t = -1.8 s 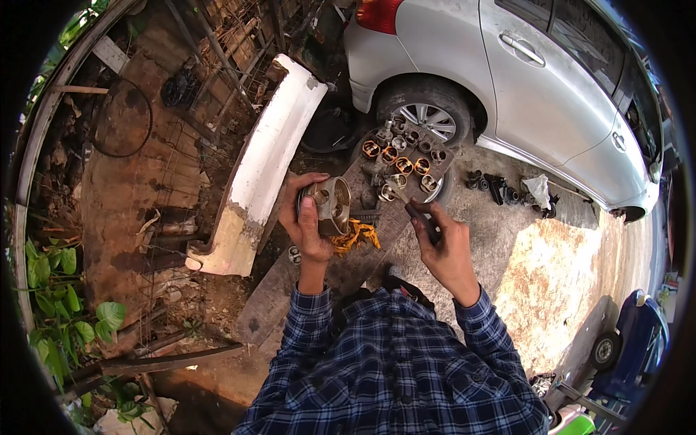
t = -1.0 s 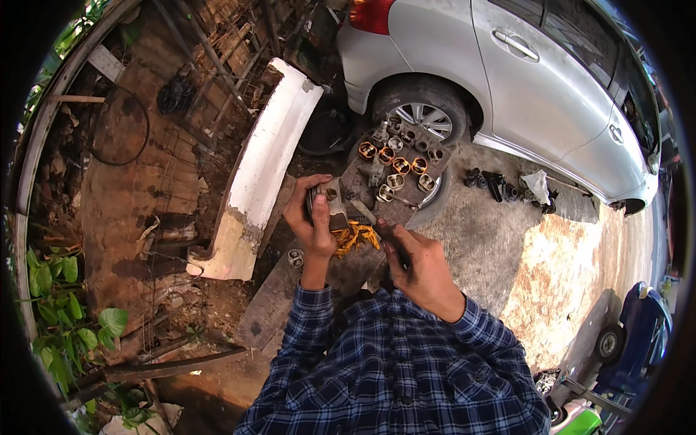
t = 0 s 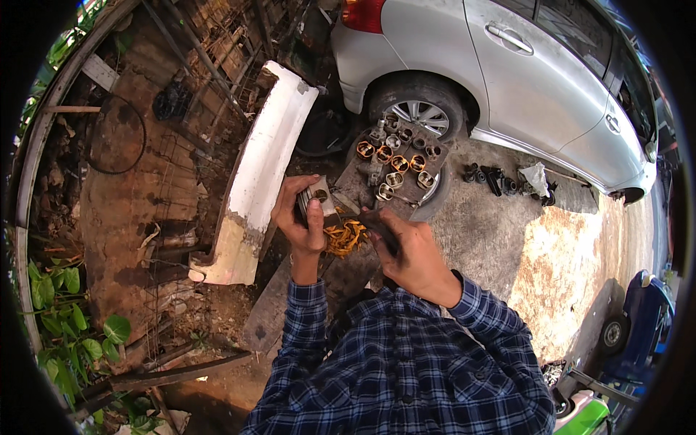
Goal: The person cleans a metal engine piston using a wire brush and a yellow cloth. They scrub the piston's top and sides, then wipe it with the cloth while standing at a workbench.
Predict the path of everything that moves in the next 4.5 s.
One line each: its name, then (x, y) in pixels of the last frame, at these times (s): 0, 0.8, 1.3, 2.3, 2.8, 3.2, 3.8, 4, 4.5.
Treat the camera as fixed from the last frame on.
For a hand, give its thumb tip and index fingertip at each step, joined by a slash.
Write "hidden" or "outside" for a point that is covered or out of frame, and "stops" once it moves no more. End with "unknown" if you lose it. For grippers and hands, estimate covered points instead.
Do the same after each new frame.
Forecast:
metal engine piston with dark crown: (315, 201) (318, 199) (313, 194) (317, 196) (319, 199) (333, 212) (336, 216) (342, 213) (320, 198)
black-handled scraper knife: (372, 221) (371, 220) (364, 213) (400, 210) (389, 230) (392, 232) (385, 230) (387, 232) (369, 224)
left hand: (315, 199)/(312, 178) (316, 195)/(311, 175) (307, 181)/(311, 170) (291, 175)/(310, 170) (308, 179)/(317, 176) (333, 207)/(333, 183) (342, 215)/(344, 194) (346, 209)/(344, 193) (321, 198)/(304, 177)
right hand: (376, 241)/(370, 204) (367, 246)/(362, 200) (372, 241)/(363, 202) (403, 222)/(404, 201) (396, 243)/(393, 221) (399, 242)/(395, 224) (395, 233)/(389, 227) (384, 240)/(384, 212) (373, 238)/(374, 217)

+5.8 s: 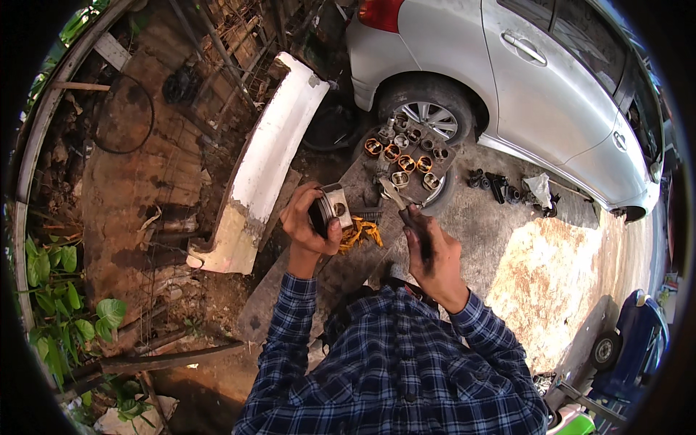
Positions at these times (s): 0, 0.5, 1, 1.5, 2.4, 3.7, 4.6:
metal engine piston with dark crown: (331, 209) (322, 222) (352, 225) (355, 219) (346, 222) (344, 230) (342, 235)
black-handled scraper knife: (409, 217) (413, 227) (404, 199) (404, 202) (426, 206) (438, 215) (439, 217)
left hand: (340, 217)/(316, 188) (327, 234)/(303, 198) (379, 241)/(345, 193) (380, 252)/(353, 187) (310, 205)/(339, 195) (311, 211)/(337, 201) (318, 216)/(334, 204)
right hand: (416, 230)/(416, 208) (416, 240)/(418, 221) (381, 213)/(383, 206) (382, 219)/(386, 209) (408, 210)/(406, 198) (413, 240)/(399, 217) (405, 242)/(392, 217)

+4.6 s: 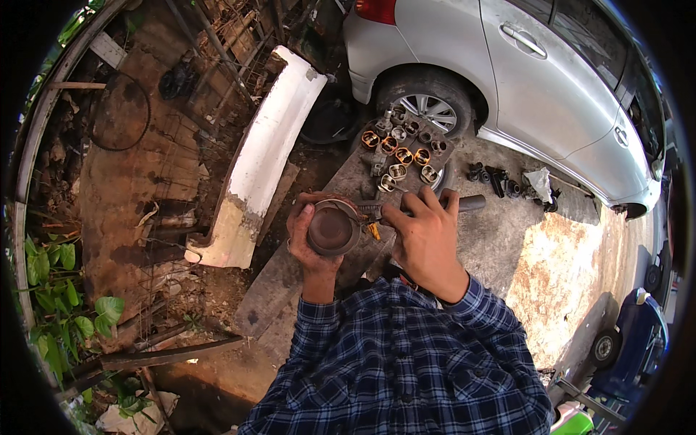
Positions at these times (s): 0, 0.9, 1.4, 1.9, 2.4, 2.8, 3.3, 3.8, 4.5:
metal engine piston with dark crown: (333, 227) (360, 227) (344, 221) (338, 201) (335, 194) (343, 198) (346, 185) (340, 184) (337, 192)
black-handled scraper knife: (433, 209) (448, 196) (439, 177) (419, 212) (419, 181) (423, 148) (426, 152) (419, 160) (414, 149)
left hand: (308, 208)/(325, 196) (332, 207)/(348, 197) (318, 204)/(347, 192) (314, 192)/(342, 186) (309, 184)/(332, 176) (327, 185)/(351, 172) (326, 176)/(336, 168) (316, 175)/(330, 163) (313, 183)/(328, 170)
right hand: (398, 235)/(384, 209) (415, 223)/(404, 204) (428, 170)/(427, 150) (413, 202)/(401, 189) (424, 171)/(401, 179) (430, 121)/(416, 144) (408, 126)/(412, 159) (400, 132)/(403, 165) (396, 132)/(400, 165)

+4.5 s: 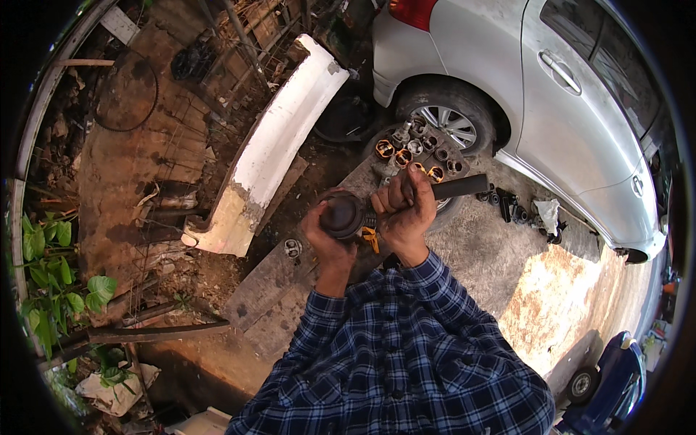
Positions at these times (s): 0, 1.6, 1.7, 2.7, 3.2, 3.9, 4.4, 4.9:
metal engine piston with dark crown: (341, 215) (340, 234) (341, 234) (340, 224) (336, 223) (332, 219) (354, 222) (343, 229)
black-handled scraper knife: (431, 192) (431, 199) (432, 195) (431, 186) (430, 205) (394, 211) (409, 200) (391, 201)
left hand: (317, 203)/(335, 189) (317, 216)/(339, 204) (316, 217)/(338, 205) (331, 223)/(323, 191) (314, 208)/(339, 197) (305, 208)/(331, 192) (316, 212)/(351, 185) (305, 216)/(346, 197)
right hand: (415, 172)/(412, 207) (416, 179)/(416, 209) (416, 179)/(416, 209) (410, 166)/(412, 202) (414, 170)/(415, 209) (369, 216)/(369, 220) (377, 205)/(371, 200) (365, 212)/(363, 204)

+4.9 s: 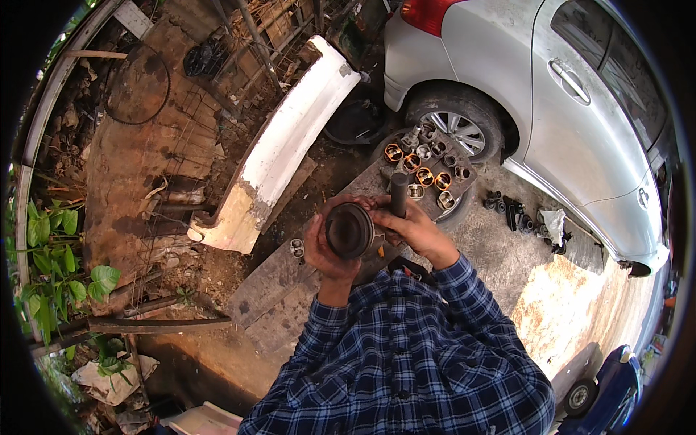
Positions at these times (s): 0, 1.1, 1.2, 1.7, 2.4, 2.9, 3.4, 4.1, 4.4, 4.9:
black-handled scraper knife: (398, 204) (424, 201) (416, 217) (398, 249) (451, 209) (447, 212) (435, 197) (432, 220) (429, 220) (424, 247)
left hand: (312, 216)/(353, 198) (320, 229)/(351, 203) (315, 228)/(343, 200) (305, 226)/(342, 205) (330, 229)/(352, 209) (325, 218)/(349, 202) (323, 210)/(343, 196) (330, 213)/(345, 193) (332, 212)/(347, 195) (338, 214)/(351, 195)
right hand: (372, 214)/(370, 206) (396, 195)/(389, 200) (381, 213)/(372, 201) (376, 246)/(364, 221) (442, 178)/(435, 215) (438, 179)/(432, 216) (413, 174)/(415, 210) (411, 189)/(407, 218) (399, 194)/(394, 216) (385, 230)/(384, 222)

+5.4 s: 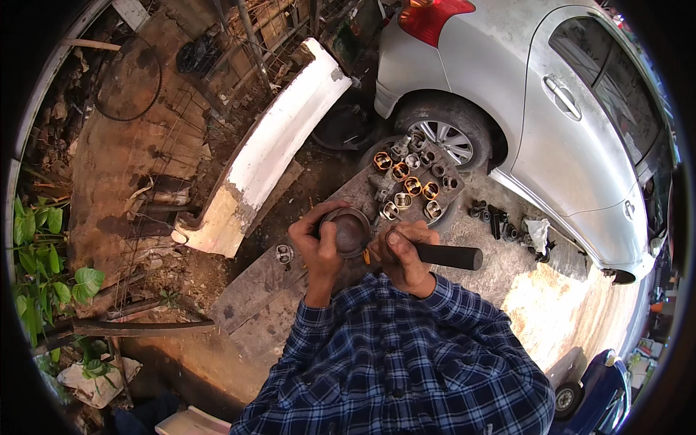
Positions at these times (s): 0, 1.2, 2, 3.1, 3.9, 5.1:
metal engine piston with dark crown: (347, 232) (353, 231) (345, 238) (356, 252) (358, 257) (352, 255)
black-handled scraper knife: (419, 251) (459, 224) (448, 243) (451, 211) (452, 214) (443, 217)
left hand: (335, 222)/(348, 204) (345, 229)/(362, 199) (334, 224)/(350, 210) (341, 231)/(338, 223) (354, 244)/(351, 228) (346, 243)/(341, 204)
right hand: (389, 222)/(386, 240) (447, 203)/(442, 234) (425, 219)/(424, 247) (432, 196)/(432, 230) (438, 190)/(440, 224) (424, 192)/(428, 226)

